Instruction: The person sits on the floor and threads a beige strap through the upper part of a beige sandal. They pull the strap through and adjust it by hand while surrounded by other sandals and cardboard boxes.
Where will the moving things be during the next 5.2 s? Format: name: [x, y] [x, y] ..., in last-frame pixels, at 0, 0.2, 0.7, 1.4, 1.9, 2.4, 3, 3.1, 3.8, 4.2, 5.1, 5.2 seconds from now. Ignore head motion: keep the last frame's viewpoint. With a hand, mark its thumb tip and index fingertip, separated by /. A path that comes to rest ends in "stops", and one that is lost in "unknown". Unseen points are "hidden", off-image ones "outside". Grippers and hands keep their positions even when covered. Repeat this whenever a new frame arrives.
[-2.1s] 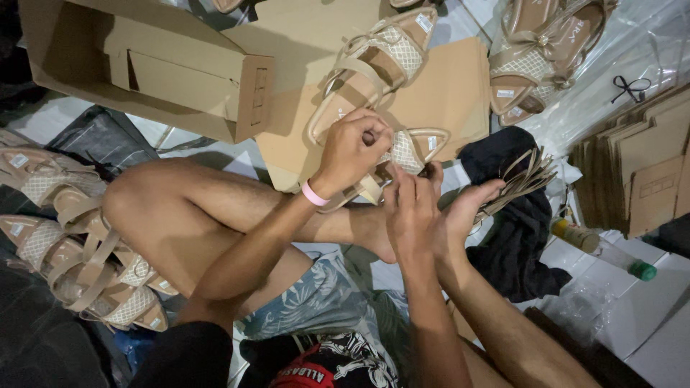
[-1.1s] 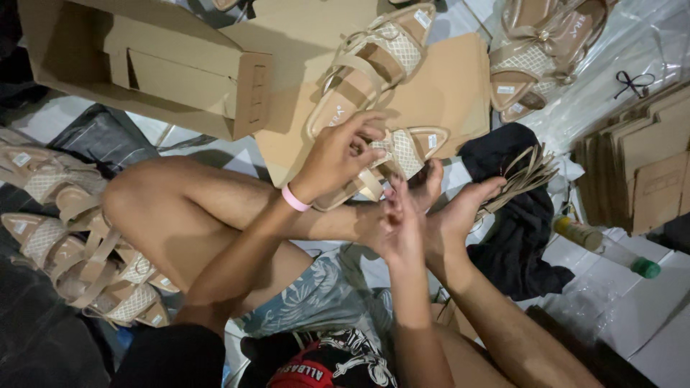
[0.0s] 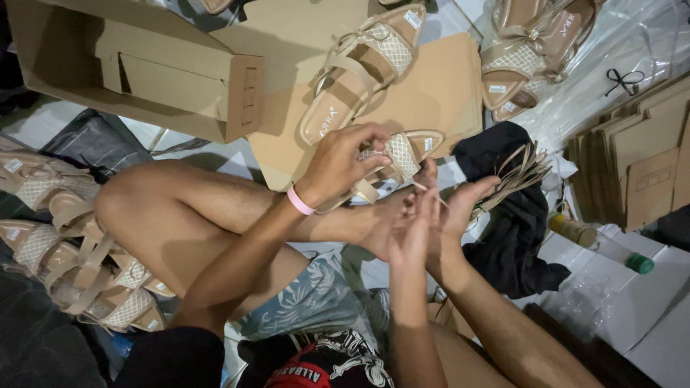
thin beige strap: [416, 185] [435, 185] [441, 182] [444, 182] [443, 187] [443, 188] [408, 161] [406, 159] [402, 156] [399, 155] [410, 152] [411, 153]
left hand: [387, 161]/[388, 138] [389, 159]/[391, 145] [390, 155]/[391, 141] [389, 156]/[390, 140] [392, 156]/[392, 138] [393, 156]/[393, 139] [389, 157]/[394, 143] [388, 159]/[394, 143] [387, 156]/[394, 142] [385, 155]/[396, 142] [369, 142]/[377, 132] [363, 148]/[376, 134]
right hand: [439, 181]/[438, 164] [468, 193]/[467, 175] [467, 190]/[474, 169] [483, 186]/[467, 178] [497, 179]/[496, 165] [489, 171]/[488, 167] [421, 169]/[423, 158] [422, 169]/[420, 156] [416, 162]/[415, 148] [413, 162]/[412, 149] [444, 156]/[446, 141] [450, 157]/[445, 145]

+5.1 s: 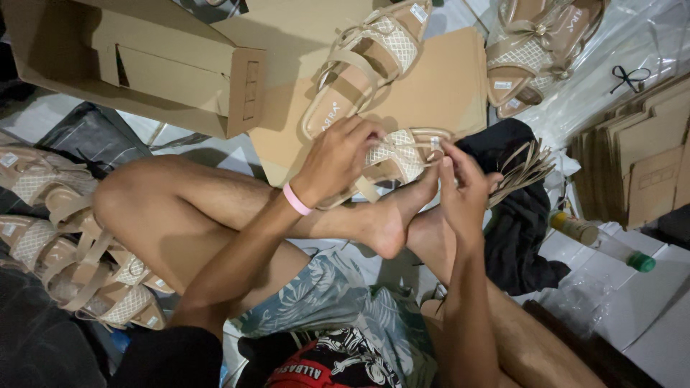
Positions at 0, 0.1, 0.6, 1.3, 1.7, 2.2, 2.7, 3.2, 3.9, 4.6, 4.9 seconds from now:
thin beige strap: [410, 153] [411, 154] [409, 152] [393, 152] [393, 164] [394, 151] [397, 156] [403, 159] stops
left hand: [370, 144]/[379, 134] [365, 150]/[377, 136] [385, 153]/[388, 143] [330, 151]/[345, 145] [353, 184]/[378, 183] [354, 156]/[383, 136] [390, 153]/[382, 138] [383, 154]/[378, 151] [357, 166]/[377, 164] [359, 178]/[367, 178] [385, 186]/[385, 177]
right hand: [442, 157]/[444, 143] [449, 158]/[443, 146] [434, 158]/[434, 149] [425, 158]/[430, 139] [408, 159]/[409, 141] [405, 161]/[408, 146] [405, 162]/[408, 148] [426, 155]/[424, 149] [413, 155]/[417, 150] [410, 151]/[415, 146] [409, 151]/[412, 144]

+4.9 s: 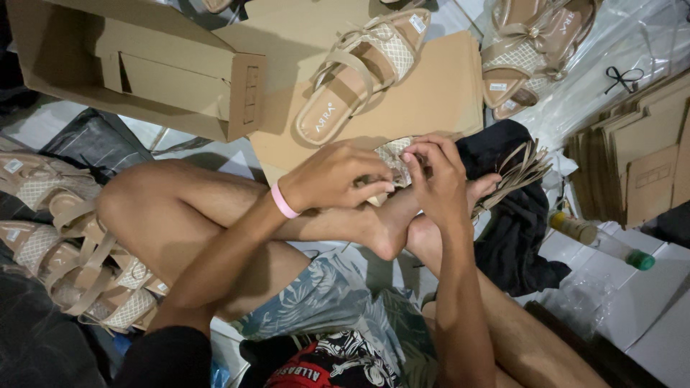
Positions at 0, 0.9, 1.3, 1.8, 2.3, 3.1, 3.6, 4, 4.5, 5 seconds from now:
left hand: [384, 190]/[384, 181] [373, 161]/[379, 158] [383, 156]/[383, 153] [385, 154]/[378, 137] [390, 149]/[382, 132] [380, 150]/[396, 124] [364, 174]/[375, 162] [377, 159]/[384, 149] [380, 153]/[383, 149] [385, 161]/[383, 153]

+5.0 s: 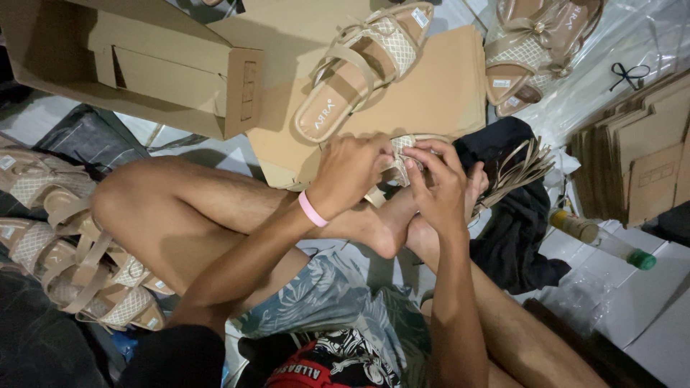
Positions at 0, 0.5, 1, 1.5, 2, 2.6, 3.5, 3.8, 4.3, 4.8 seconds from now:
left hand: [387, 159]/[384, 152] [374, 164]/[382, 135] [384, 157]/[384, 150] [387, 159]/[385, 152] [394, 158]/[392, 152] [397, 159]/[389, 153] [386, 155]/[387, 149] [389, 156]/[388, 149] [401, 157]/[394, 152] [398, 153]/[399, 146]
right hand: [408, 163]/[408, 150] [406, 163]/[405, 149] [406, 163]/[406, 149] [407, 165]/[407, 149] [411, 161]/[409, 150] [430, 156]/[412, 153] [401, 161]/[404, 148] [400, 161]/[402, 148] [402, 160]/[405, 147] [411, 167]/[413, 157]

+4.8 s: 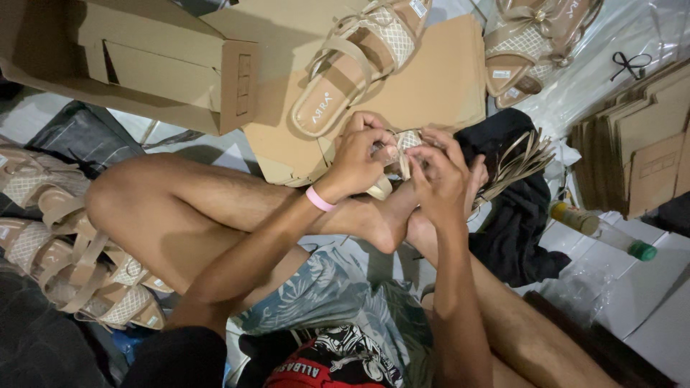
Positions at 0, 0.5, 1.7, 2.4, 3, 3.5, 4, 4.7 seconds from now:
left hand: [397, 148]/[398, 142] [389, 142]/[391, 128] [396, 153]/[392, 131] [401, 148]/[394, 133] [388, 149]/[388, 141] [386, 152]/[384, 147] [389, 140]/[382, 136] [387, 146]/[387, 143]

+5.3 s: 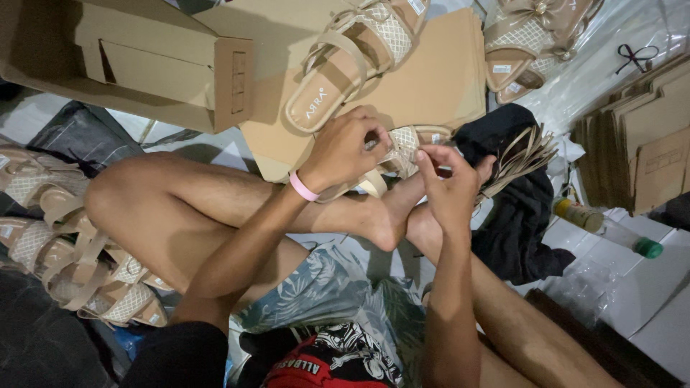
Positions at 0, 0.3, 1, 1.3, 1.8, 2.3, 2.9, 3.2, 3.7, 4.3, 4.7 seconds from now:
left hand: [389, 143]/[387, 141] [389, 143]/[384, 140] [403, 128]/[391, 123] [387, 170]/[393, 135] [393, 163]/[380, 138] [383, 161]/[390, 131] [384, 163]/[393, 130] [378, 128]/[377, 118] [401, 132]/[390, 128] [398, 144]/[394, 136] [387, 159]/[385, 151]
right hand: [418, 155]/[423, 148] [416, 159]/[424, 153] [406, 164]/[412, 163] [423, 150]/[423, 134] [418, 149]/[413, 134] [416, 143]/[417, 135] [419, 139]/[421, 130] [448, 148]/[453, 141] [403, 169]/[414, 157] [405, 158]/[410, 156] [405, 160]/[413, 154]

